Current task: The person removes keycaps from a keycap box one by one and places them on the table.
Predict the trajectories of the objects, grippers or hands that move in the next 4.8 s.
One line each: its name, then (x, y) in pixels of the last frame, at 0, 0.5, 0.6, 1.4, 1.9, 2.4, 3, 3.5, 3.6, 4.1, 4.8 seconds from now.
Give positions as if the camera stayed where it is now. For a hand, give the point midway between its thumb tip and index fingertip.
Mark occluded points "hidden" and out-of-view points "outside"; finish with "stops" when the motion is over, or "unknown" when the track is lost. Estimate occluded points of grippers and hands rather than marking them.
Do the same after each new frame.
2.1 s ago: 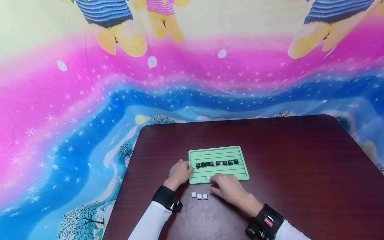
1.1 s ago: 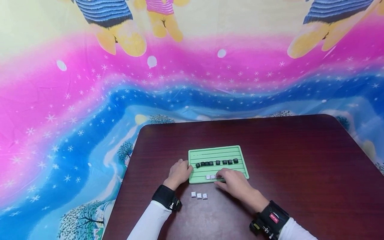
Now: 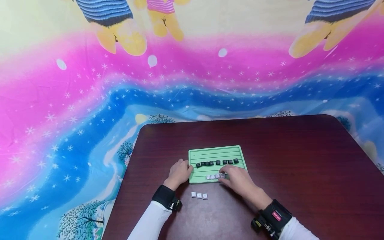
white keycap: (222, 176) (222, 176) (222, 176) (222, 176) (222, 175) (222, 175) (221, 174) (220, 175) (220, 176) (217, 179) (216, 184)
right hand: (221, 177) (222, 176) (222, 176) (222, 176) (222, 176) (222, 176) (222, 175) (221, 176) (221, 177) (218, 181) (216, 185)

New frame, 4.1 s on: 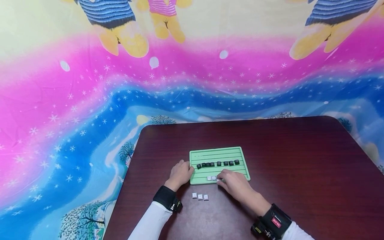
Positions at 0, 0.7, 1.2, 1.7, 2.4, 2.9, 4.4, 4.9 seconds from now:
white keycap: (218, 180) (217, 185) (214, 189) (213, 192) (212, 196) stops
right hand: (219, 182) (217, 186) (215, 189) (213, 192) (212, 197) (213, 199) (212, 198) (212, 194)

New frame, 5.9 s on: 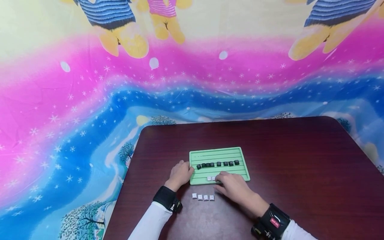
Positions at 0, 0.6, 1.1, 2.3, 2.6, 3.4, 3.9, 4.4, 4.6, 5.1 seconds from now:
right hand: (217, 185) (219, 179) (221, 177) (219, 179) (219, 179) (219, 178) (220, 177) (221, 179) stops

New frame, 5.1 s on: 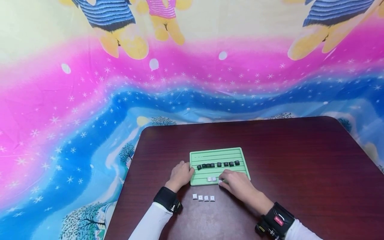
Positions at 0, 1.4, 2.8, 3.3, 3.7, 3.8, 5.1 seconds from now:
white keycap: (220, 181) (220, 190) (219, 198) stops
right hand: (221, 183) (220, 191) (220, 199) (220, 200) (220, 199) (220, 198) (221, 184)

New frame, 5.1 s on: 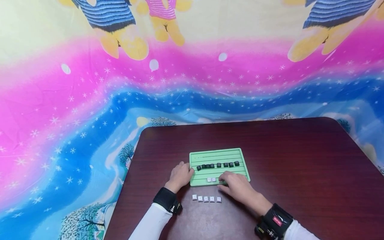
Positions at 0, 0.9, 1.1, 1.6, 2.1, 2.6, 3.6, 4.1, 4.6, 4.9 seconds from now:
right hand: (220, 185) (219, 179) (219, 178) (218, 178) (215, 179) (215, 179) (215, 180) (216, 179) (218, 180) (220, 181)

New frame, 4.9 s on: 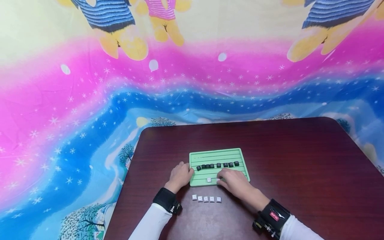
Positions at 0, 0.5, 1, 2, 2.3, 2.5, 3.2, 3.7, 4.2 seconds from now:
white keycap: (218, 180) (219, 182) (221, 185) (225, 191) (225, 193) (226, 195) (226, 197) stops
right hand: (219, 181) (221, 183) (222, 186) (226, 192) (227, 195) (228, 197) (228, 200) (228, 200) (224, 191)

